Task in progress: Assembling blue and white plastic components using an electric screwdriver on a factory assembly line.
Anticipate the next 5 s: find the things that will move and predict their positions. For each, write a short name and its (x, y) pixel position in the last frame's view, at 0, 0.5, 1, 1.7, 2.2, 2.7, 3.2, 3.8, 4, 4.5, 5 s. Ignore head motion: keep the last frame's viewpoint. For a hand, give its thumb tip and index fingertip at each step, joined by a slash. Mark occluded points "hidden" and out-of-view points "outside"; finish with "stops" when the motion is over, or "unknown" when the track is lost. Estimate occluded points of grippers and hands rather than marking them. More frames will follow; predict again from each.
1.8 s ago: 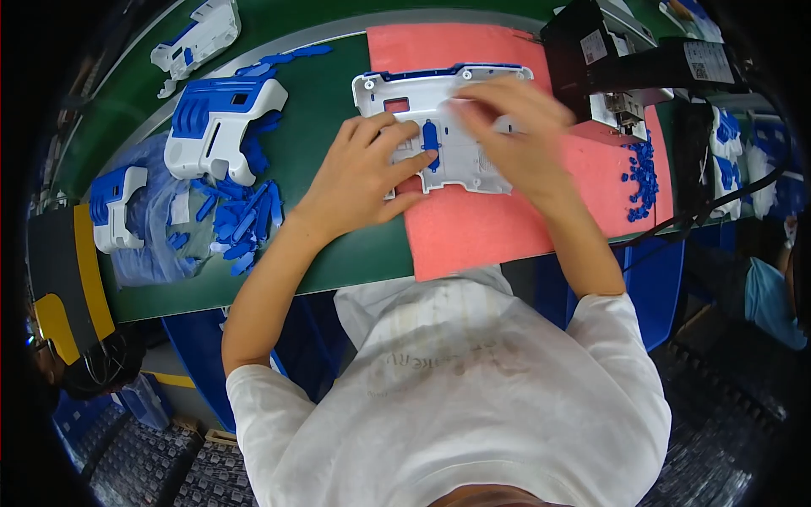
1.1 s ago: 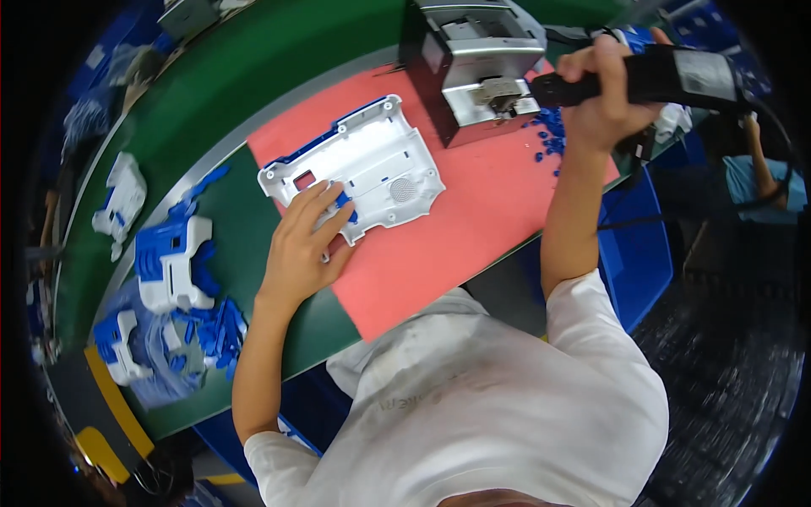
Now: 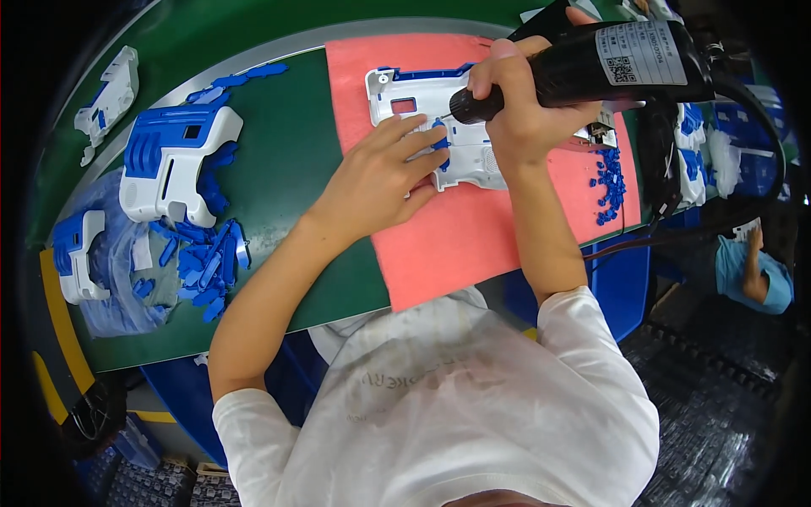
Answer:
black electric screwdriver: (589, 70) (567, 46) (675, 142) (695, 165) (583, 83) (563, 91) (656, 151) (695, 140) (694, 176) (607, 99) (584, 103)
left hand: (427, 183)/(440, 157) (426, 184)/(437, 159) (419, 186)/(436, 153) (420, 185)/(441, 143) (428, 188)/(438, 132) (425, 188)/(432, 140) (434, 191)/(445, 150) (428, 189)/(434, 152) (433, 188)/(444, 145) (441, 190)/(452, 136) (440, 188)/(442, 139)
right hand: (503, 45)/(573, 14) (464, 43)/(505, 5) (625, 96)/(647, 95) (652, 126)/(697, 103) (481, 66)/(488, 91) (457, 88)/(504, 46) (618, 115)/(664, 92) (655, 109)/(688, 103) (658, 136)/(703, 117) (505, 76)/(515, 102) (484, 92)/(537, 47)

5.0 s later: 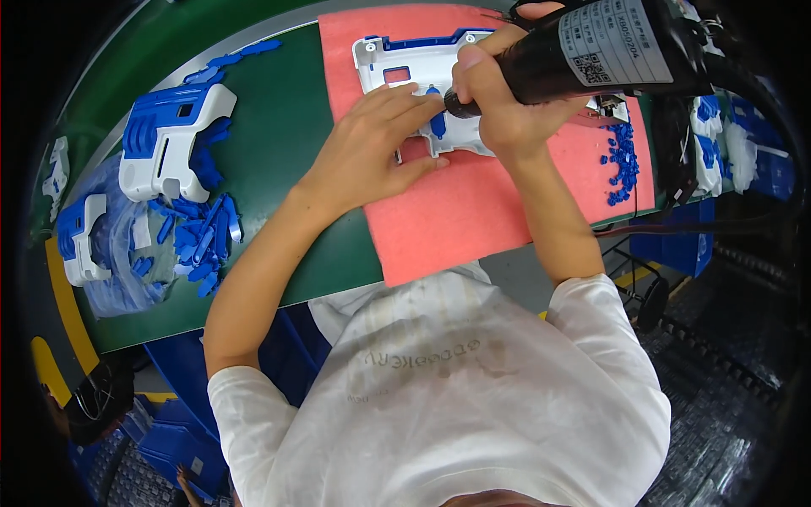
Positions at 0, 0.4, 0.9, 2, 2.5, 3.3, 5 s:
black electric screwdriver: (583, 57) (625, 88) (709, 114) (590, 100) (585, 140) (659, 138) (638, 48)
white and blue plastic shell: (431, 94) (431, 94) (431, 94) (431, 94) (452, 92) outside outside
white and blue plastic shell: (171, 139) (171, 139) (171, 139) (171, 139) (171, 139) (171, 139) (415, 110)
left hand: (438, 159)/(439, 107) (435, 159)/(443, 110) (422, 160)/(432, 110) (431, 161)/(443, 128) (431, 162)/(436, 125) outside (362, 146)/(353, 145)
right hand: (474, 50)/(530, 3) (538, 52)/(602, 30) (673, 78)/(708, 74) (475, 87)/(530, 32) (480, 117)/(525, 76) (588, 123)/(640, 83) (596, 162)/(595, 149)

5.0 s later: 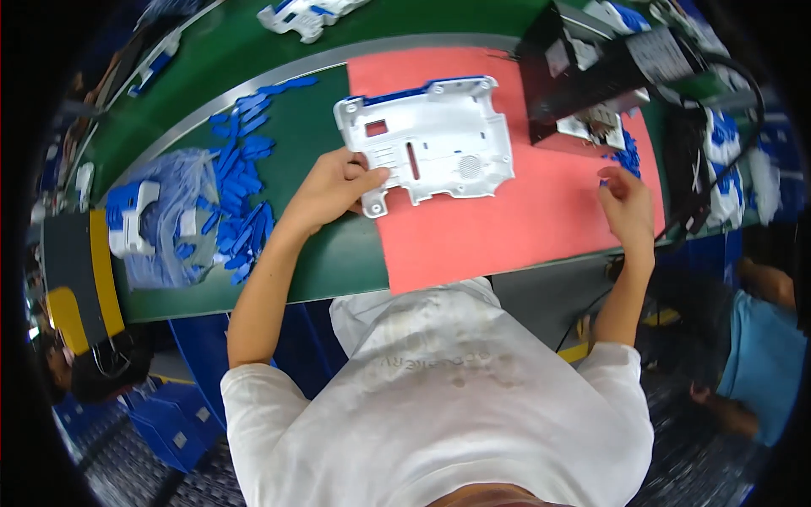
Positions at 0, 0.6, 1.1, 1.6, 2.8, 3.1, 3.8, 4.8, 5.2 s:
black electric screwdriver: (621, 70) (621, 70) (621, 70) (621, 70) (621, 70) (697, 151) (688, 126) (551, 62) (542, 54)
white and blue plastic shell: (427, 142) (443, 134) stops
flat blue plastic strip: hidden hidden (258, 230) (416, 135) (438, 149) stops
small blue plastic button: (603, 183) (418, 153) (429, 164) hidden hidden hidden hidden hidden hidden
left hand: (381, 171)/(375, 169) (274, 249)/(266, 233) (263, 236)/(259, 224) (400, 140)/(431, 138) (410, 212)/(421, 178) (418, 203)/(428, 172) (420, 192)/(432, 163) (440, 192)/(449, 163) (438, 190)/(444, 164)
right hand: (600, 191)/(599, 178) (424, 157)/(419, 146) (386, 174)/(377, 159) (425, 122)/(413, 97) (562, 97)/(622, 84) (661, 101)/(706, 99) (637, 93)/(669, 83) (442, 60)/(454, 79) (443, 71)/(473, 30)

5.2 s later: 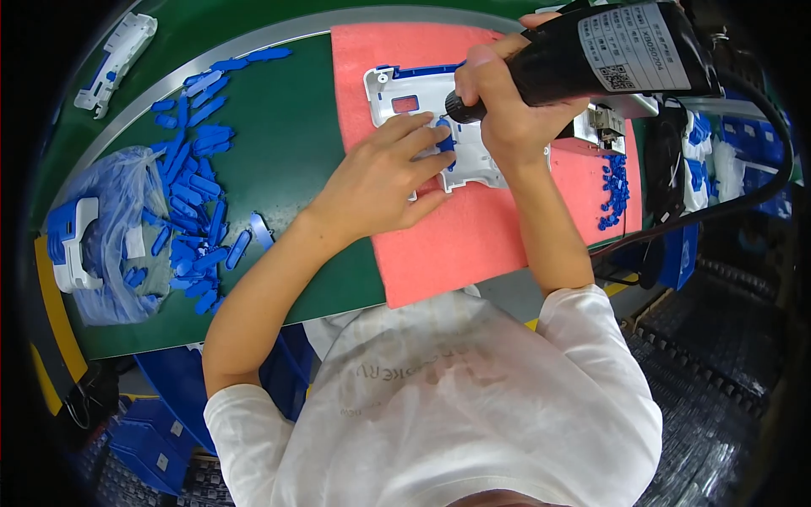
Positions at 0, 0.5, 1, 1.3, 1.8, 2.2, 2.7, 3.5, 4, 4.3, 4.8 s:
black electric screwdriver: (585, 61) (725, 207) (710, 166) (700, 167) (627, 113) (620, 118) (607, 129) (710, 167) (666, 131) (606, 100) (602, 106)
left hand: (437, 192)/(446, 162) (429, 193)/(445, 160) (428, 192)/(441, 159) (432, 188)/(445, 157) (435, 192)/(447, 160) (437, 192)/(448, 160) (436, 193)/(445, 161) (428, 188)/(439, 155) (444, 190)/(450, 124) (441, 188)/(450, 133) (440, 188)/(449, 134)
right hand: (478, 59)/(530, 20) (698, 150)/(741, 158) (666, 127)/(697, 122) (637, 114)/(672, 102) (522, 90)/(575, 46) (505, 92)/(551, 67) (495, 99)/(548, 72) (676, 129)/(706, 129) (554, 88)/(608, 62) (498, 89)/(548, 40) (494, 87)/(554, 42)

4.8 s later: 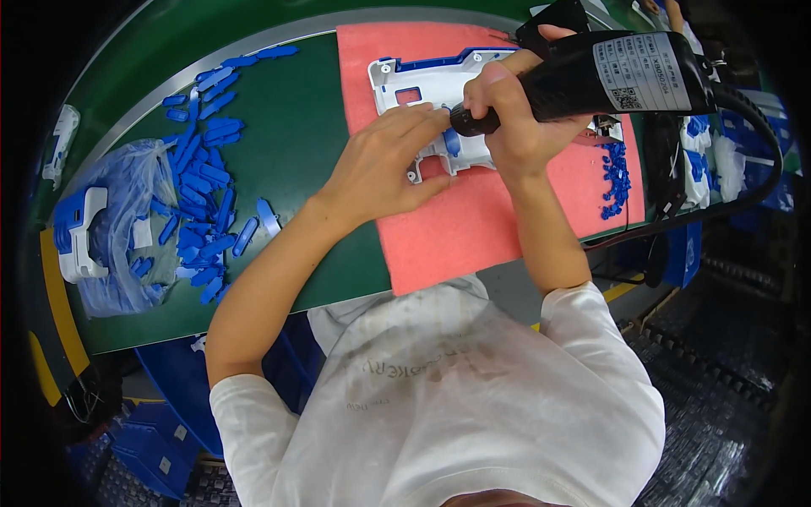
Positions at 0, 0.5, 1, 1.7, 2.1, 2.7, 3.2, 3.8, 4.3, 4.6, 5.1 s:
black electric screwdriver: (585, 79) (573, 90) (695, 166) (697, 171) (707, 149) (704, 156) (615, 107) (591, 122) (588, 143) (574, 126) (557, 132)
right hand: (486, 71)/(538, 27) (472, 84)/(519, 45) (648, 111)/(694, 105) (657, 121)/(654, 140) (673, 109)/(704, 108) (663, 121)/(697, 109) (507, 91)/(552, 49) (479, 106)/(526, 70) (478, 124)/(529, 80) (483, 118)/(534, 66) (468, 128)/(519, 38)

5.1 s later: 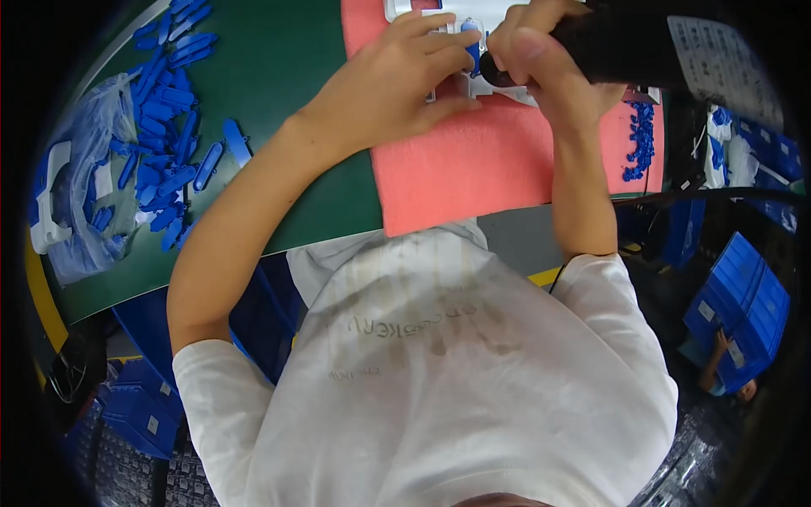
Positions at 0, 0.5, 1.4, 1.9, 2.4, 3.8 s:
black electric screwdriver: (634, 53) (632, 60) (765, 189) (698, 83) (715, 77) (715, 77)
flat blue plastic strip: (471, 48) (466, 50) outside hidden hidden hidden
flat blue plastic strip: (237, 143) (237, 143) (237, 143) (237, 143) (237, 143) (257, 153)
right hand: (511, 26)/outside (510, 36)/(523, 42) (742, 170)/(763, 136) (609, 71)/(656, 55) (639, 131)/(661, 136) (601, 139)/(601, 122)

